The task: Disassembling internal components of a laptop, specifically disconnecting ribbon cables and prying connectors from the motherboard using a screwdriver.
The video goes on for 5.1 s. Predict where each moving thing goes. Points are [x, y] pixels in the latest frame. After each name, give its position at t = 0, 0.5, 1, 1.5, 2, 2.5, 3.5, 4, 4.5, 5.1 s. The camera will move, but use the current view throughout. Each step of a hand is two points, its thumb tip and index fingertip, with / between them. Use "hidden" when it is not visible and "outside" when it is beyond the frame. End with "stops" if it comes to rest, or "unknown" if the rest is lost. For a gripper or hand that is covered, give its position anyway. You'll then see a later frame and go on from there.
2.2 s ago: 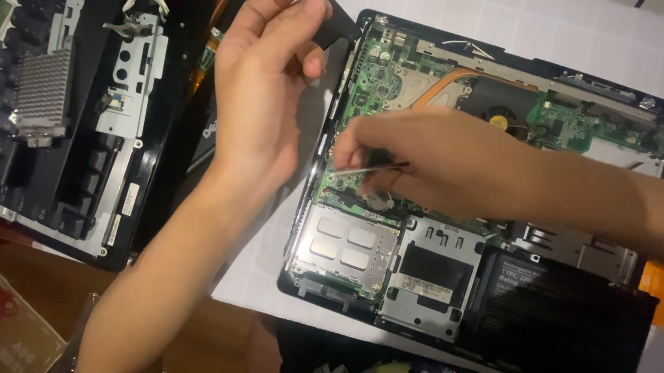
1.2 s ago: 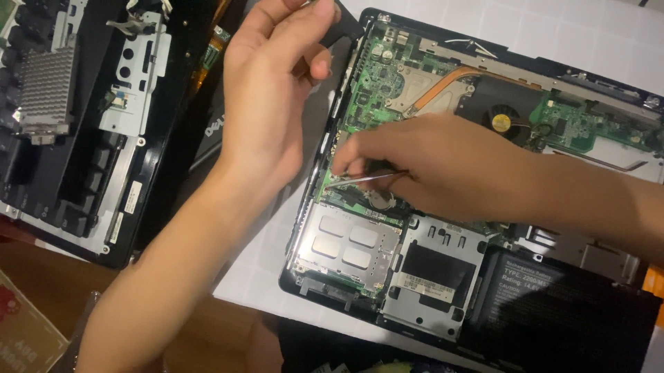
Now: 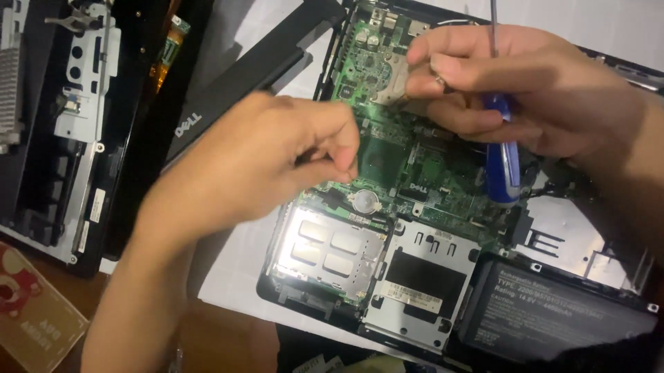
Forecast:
small silver screw: [440, 81] [437, 85] [435, 88] [436, 89] [433, 92] [435, 96] [433, 93] stops
left hand: [342, 170]/[336, 178] [331, 167]/[320, 189] [305, 185]/[320, 196] [351, 174]/[341, 191] [328, 182]/[346, 195] [336, 177]/[354, 184] [353, 180]/[352, 176] [349, 182]/[364, 173] [354, 186]/[356, 176] [350, 187]/[355, 170]
right hand: [437, 79]/[416, 81] [440, 83]/[411, 78] [437, 85]/[408, 75] [437, 86]/[408, 75] [432, 88]/[403, 78] [434, 90]/[403, 78] [431, 91]/[403, 73] [433, 90]/[404, 75] [431, 88]/[400, 71] [432, 87]/[400, 71]

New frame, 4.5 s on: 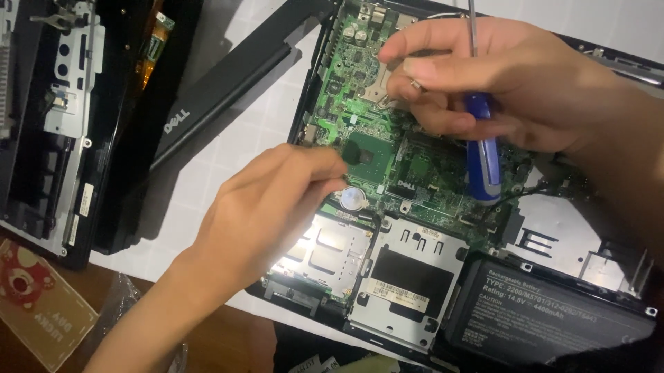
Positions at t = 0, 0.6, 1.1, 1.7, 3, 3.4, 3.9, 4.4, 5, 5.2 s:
blue-handled screwdriver: [477, 108] [477, 106] [476, 105] [480, 110] [474, 105] [497, 84] stops
small silver screw: [415, 85] [414, 84] [414, 84] [415, 81] [405, 75] hidden hidden hidden hidden hidden
left hand: [337, 180]/[337, 170] [334, 182]/[336, 164] [324, 177]/[347, 193] [418, 128]/[408, 111] [402, 64]/[399, 68] [397, 113]/[393, 119] [362, 137]/[389, 124] [373, 124]/[398, 122] [384, 117]/[400, 122] [383, 121]/[401, 126]
right hand: [412, 81]/[384, 65] [413, 80]/[383, 64] [414, 81]/[381, 65] [421, 78]/[378, 65] [411, 74]/[372, 39] [445, 0]/[422, 53] outside/[410, 42] outside/[407, 42] outside/[403, 42] outside/[401, 45]

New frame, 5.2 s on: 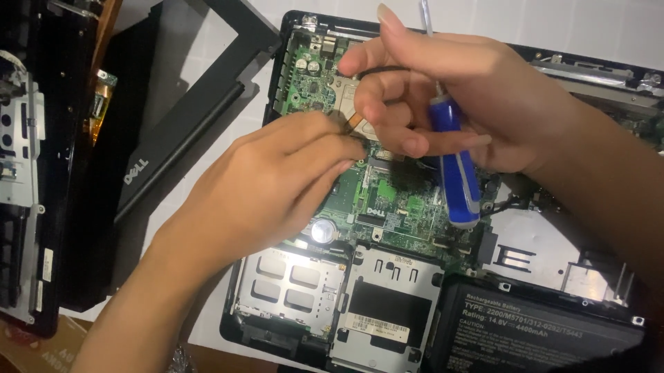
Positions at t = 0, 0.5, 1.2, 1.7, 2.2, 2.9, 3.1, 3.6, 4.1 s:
left hand: [338, 157]/[356, 161] [349, 160]/[352, 154] [347, 159]/[361, 154] [345, 159]/[357, 154] [345, 161]/[358, 152] [354, 160]/[355, 159] [348, 155]/[350, 157] [315, 153]/[313, 161] [290, 214]/[286, 213]
right hand: [383, 27]/[343, 83] [382, 29]/[340, 81] [381, 29]/[339, 82] [382, 31]/[340, 81] [379, 29]/[340, 80] [380, 31]/[341, 79] [379, 28]/[342, 79] [374, 30]/[341, 81] [377, 40]/[336, 81]

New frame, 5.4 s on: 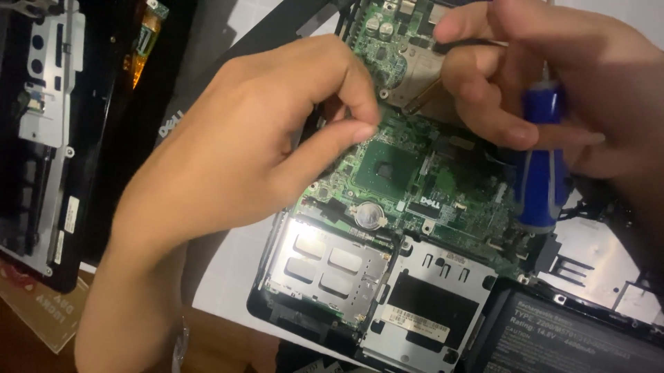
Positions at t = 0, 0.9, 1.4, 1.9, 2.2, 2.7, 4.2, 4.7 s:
blue-handled screwdriver: [544, 108] [550, 82] [554, 115] [558, 96] [562, 104] stops
small silver screw: [376, 130] [371, 79] [374, 90] [402, 117] [410, 118] [428, 140] hidden hidden
left hand: [362, 119]/[353, 134] [357, 101]/[351, 107] [363, 102]/[339, 91] [408, 117]/[367, 83] [415, 116]/[392, 107] [419, 138]/[413, 138] [412, 135]/[421, 141] [410, 135]/[428, 147]
right hand: [496, 19]/[441, 43] outside/[452, 50] outside/[466, 40] outside/[448, 51] [503, 11]/[442, 61] [499, 19]/[437, 57] outside/[422, 61] outside/[425, 57]

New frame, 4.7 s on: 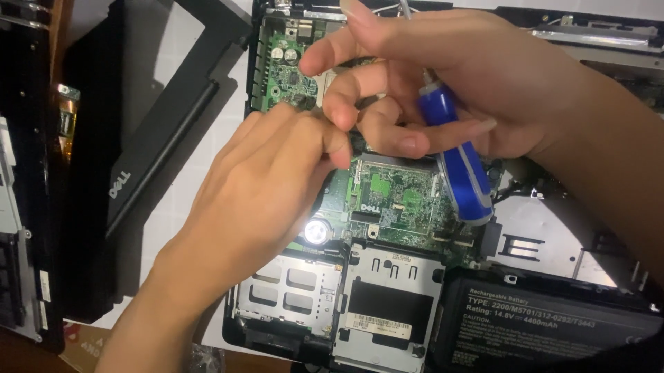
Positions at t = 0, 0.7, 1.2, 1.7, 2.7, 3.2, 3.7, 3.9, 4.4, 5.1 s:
left hand: [325, 152]/[335, 163] [345, 157]/[349, 151] [324, 146]/[332, 150] [343, 156]/[348, 156] [336, 154]/[350, 153] [341, 154]/[351, 157] [306, 163]/[363, 138] [312, 152]/[359, 135] [333, 150]/[348, 157] [326, 141]/[354, 161]
right hand: [349, 24]/[314, 80] [351, 20]/[306, 80] [352, 20]/[307, 80] [356, 19]/[311, 77] [358, 18]/[313, 79] [355, 19]/[312, 79] [353, 9]/[306, 76] [353, 6]/[303, 74] [358, 2]/[306, 73] [357, 1]/[308, 75]

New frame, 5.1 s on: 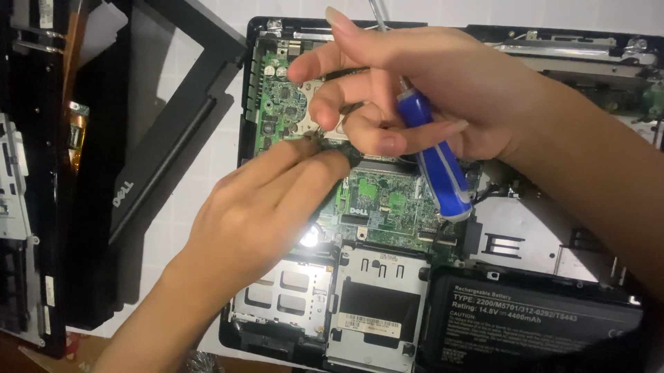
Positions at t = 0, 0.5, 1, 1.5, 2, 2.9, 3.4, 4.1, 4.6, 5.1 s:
blue-handled screwdriver: [414, 112] [414, 111] [404, 113] [405, 115] [392, 117] [397, 116] [398, 115] [403, 111] [408, 110] [411, 109]
left hand: [313, 147]/[338, 164] [297, 146]/[297, 137] [269, 147]/[272, 131] [261, 150]/[280, 152] [265, 197]/[271, 186] [279, 230]/[277, 222] [275, 225]/[275, 215] [275, 221]/[279, 216] [282, 218]/[276, 228] [265, 229]/[275, 218]
right hand: [332, 24]/[296, 89] [332, 28]/[298, 84] [327, 35]/[290, 86] [326, 36]/[291, 87] [331, 47]/[284, 93] [325, 41]/[290, 89] [327, 44]/[291, 94] [327, 38]/[297, 90] [320, 30]/[302, 91] [315, 30]/[309, 88]

